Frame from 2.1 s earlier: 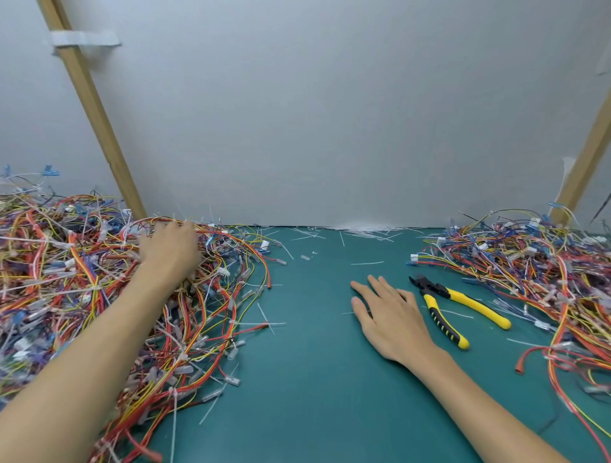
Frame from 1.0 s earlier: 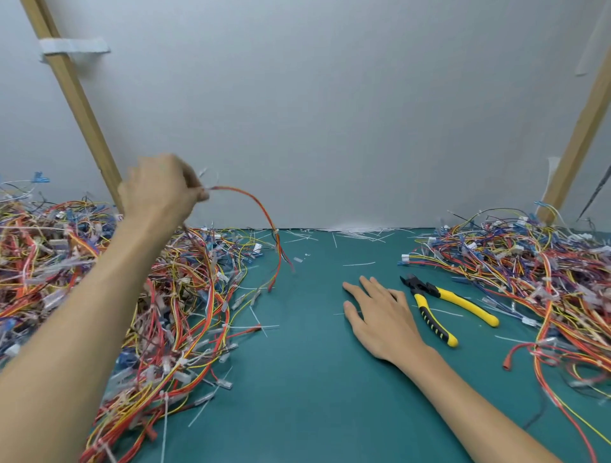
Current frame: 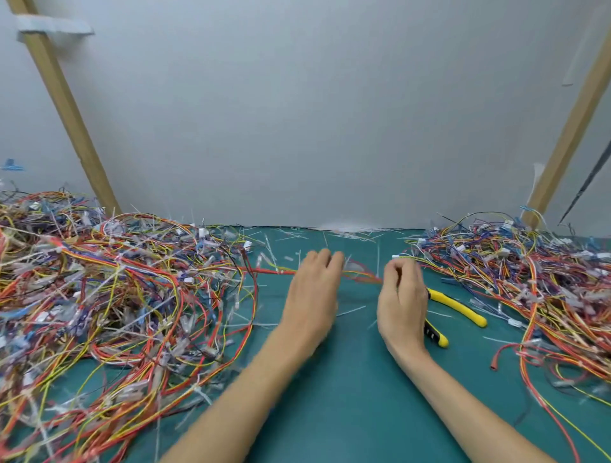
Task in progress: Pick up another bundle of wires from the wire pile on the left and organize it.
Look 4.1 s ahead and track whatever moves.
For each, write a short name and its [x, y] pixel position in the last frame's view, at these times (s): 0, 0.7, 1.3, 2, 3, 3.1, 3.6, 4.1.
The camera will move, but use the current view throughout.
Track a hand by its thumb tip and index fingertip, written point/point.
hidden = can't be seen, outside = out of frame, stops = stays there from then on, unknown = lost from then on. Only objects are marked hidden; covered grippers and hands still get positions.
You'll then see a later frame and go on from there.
red and yellow wire bundle: [286, 272] [268, 279] [325, 219] [310, 252] [322, 216] [322, 210] [321, 241] [342, 246]
left hand: [324, 283]/[335, 275] [328, 312]/[339, 294] [257, 281]/[256, 279] [281, 260]/[281, 263] [358, 330]/[347, 357] [349, 321]/[354, 332] [225, 264]/[223, 263] [224, 260]/[222, 262]
right hand: [392, 265]/[384, 275] [272, 278]/[280, 281] [346, 211]/[351, 223] [319, 264]/[315, 280] [346, 211]/[337, 220] [345, 205]/[341, 219] [346, 238]/[345, 251] [274, 266]/[262, 239]

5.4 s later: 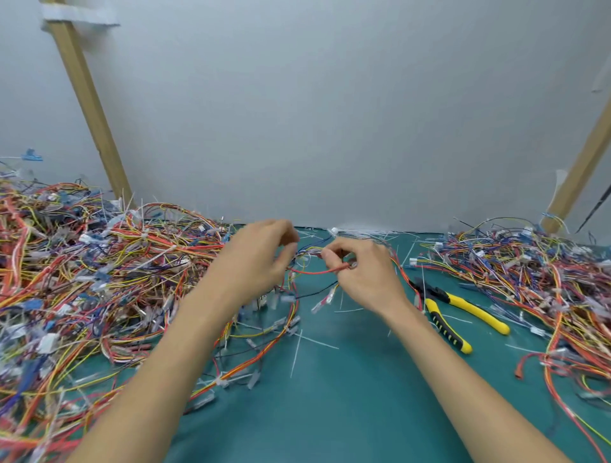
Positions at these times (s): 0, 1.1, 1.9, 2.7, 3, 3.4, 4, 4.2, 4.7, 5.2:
red and yellow wire bundle: [320, 260] [329, 250] [331, 247] [351, 231] [340, 237] [340, 243] [327, 260] [330, 263] [334, 255] [340, 250]
left hand: [293, 242]/[292, 245] [271, 277]/[267, 256] [283, 256]/[281, 257] [268, 252]/[278, 254] [269, 244]/[273, 246] [271, 240]/[274, 240] [271, 251]/[281, 254] [286, 248]/[286, 254] [280, 264]/[281, 255] [251, 252]/[269, 256]
right hand: [325, 249]/[321, 257] [347, 232]/[345, 247] [341, 232]/[342, 249] [378, 209]/[375, 235] [357, 219]/[351, 238] [357, 225]/[356, 235] [306, 261]/[312, 253] [305, 262]/[311, 256] [336, 247]/[334, 246] [340, 240]/[340, 240]

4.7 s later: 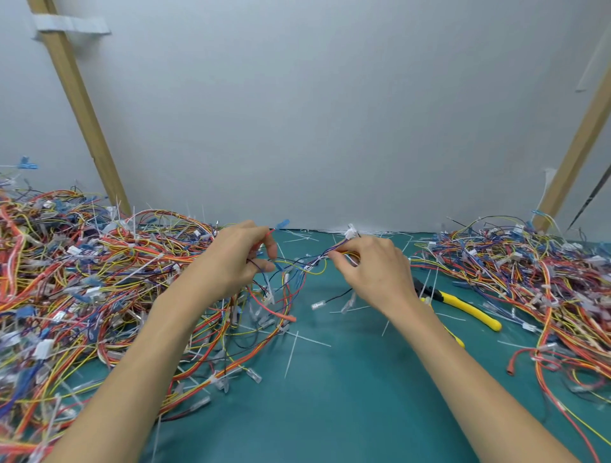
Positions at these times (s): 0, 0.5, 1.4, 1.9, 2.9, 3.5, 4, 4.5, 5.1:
red and yellow wire bundle: [327, 256] [332, 251] [367, 256] [374, 258] [379, 267] [391, 249] [385, 248] [368, 255] [358, 252]
left hand: [274, 266]/[274, 257] [245, 255]/[262, 258] [277, 246]/[278, 247] [276, 254]/[279, 255] [267, 313]/[261, 271] [275, 193]/[278, 202] [280, 242]/[277, 254] [289, 314]/[267, 313] [366, 330]/[375, 302]
right hand: [328, 248]/[327, 247] [332, 241]/[332, 241] [295, 260]/[302, 262] [290, 268]/[303, 268] [373, 225]/[372, 231] [386, 194]/[388, 201] [386, 195]/[387, 194] [378, 190]/[381, 180] [386, 190]/[412, 181]

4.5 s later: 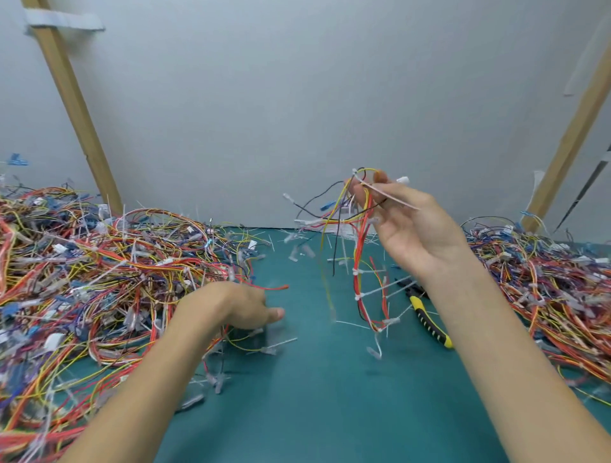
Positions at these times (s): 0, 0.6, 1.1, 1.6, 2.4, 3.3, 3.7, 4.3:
red and yellow wire bundle: [359, 253] [350, 251] [362, 266] [329, 312] [333, 322] [330, 316] [330, 308] [354, 323]
left hand: [282, 313]/[260, 311] [356, 328]/[366, 299] [354, 328]/[366, 349] [303, 236]/[305, 257] [313, 266]/[312, 251] [321, 273]/[330, 253] [321, 270]/[332, 257] [299, 266]/[320, 248]
right hand: [369, 190]/[372, 180] [378, 190]/[403, 180] [381, 194]/[401, 171] [332, 279]/[347, 249] [320, 273]/[325, 251] [334, 333]/[310, 309] [336, 333]/[310, 309] [349, 313]/[338, 285]

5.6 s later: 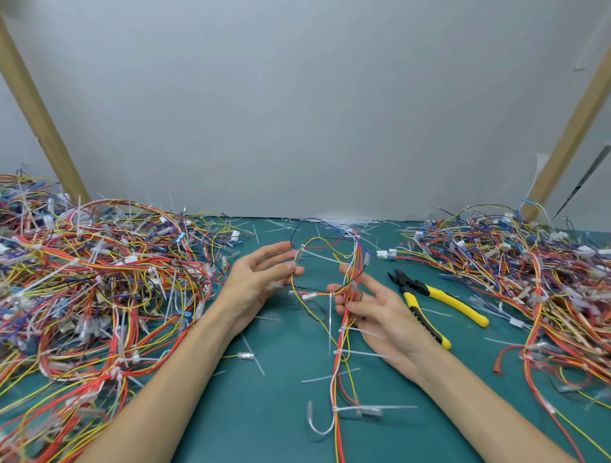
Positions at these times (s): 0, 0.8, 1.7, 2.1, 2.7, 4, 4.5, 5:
red and yellow wire bundle: [346, 315] [354, 314] [337, 318] [299, 323] [301, 346] [289, 346] [282, 318] [279, 328]
left hand: [295, 268]/[292, 246] [278, 257]/[284, 243] [328, 301]/[330, 282] [302, 297]/[307, 294] [329, 311]/[316, 299] [299, 347]/[300, 337] [308, 279]/[316, 277] [292, 263]/[289, 245]
right hand: [343, 312]/[335, 275] [358, 292]/[351, 267] [351, 291]/[336, 267] [331, 318]/[312, 283] [331, 320]/[317, 298] [342, 308]/[320, 293] [340, 315]/[316, 293] [275, 359]/[275, 353]

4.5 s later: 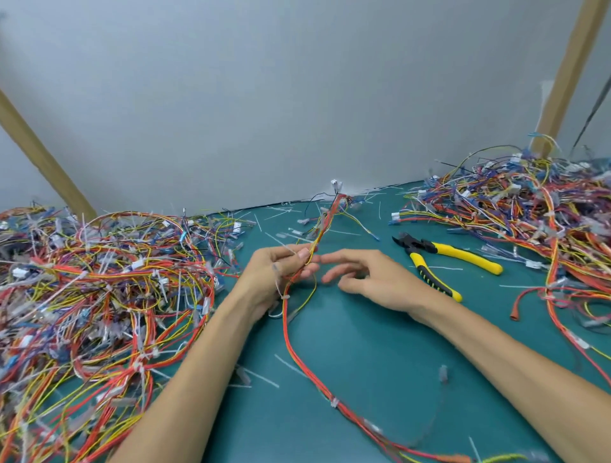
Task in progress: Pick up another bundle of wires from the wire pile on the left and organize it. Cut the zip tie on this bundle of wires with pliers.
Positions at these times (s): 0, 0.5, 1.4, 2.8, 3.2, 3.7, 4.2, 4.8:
red and yellow wire bundle: [287, 296] [283, 305] [326, 271] [355, 311] [350, 307] [351, 313] [347, 308] [339, 312]
yellow and black pliers: [436, 258] [436, 258] [436, 258] [436, 258] [436, 258] [436, 258] [427, 260] [401, 214]
left hand: [307, 254]/[315, 252] [289, 242]/[284, 225] [299, 248]/[304, 234] [337, 320]/[360, 306] [317, 223]/[325, 223] [322, 248]/[330, 247] [310, 240]/[318, 248] [313, 242]/[325, 243]
right hand: [344, 284]/[316, 266] [281, 333]/[280, 328] [328, 276]/[325, 268] [347, 258]/[339, 229] [342, 254]/[340, 226] [334, 263]/[325, 257] [402, 271]/[449, 263] [390, 219]/[414, 216]

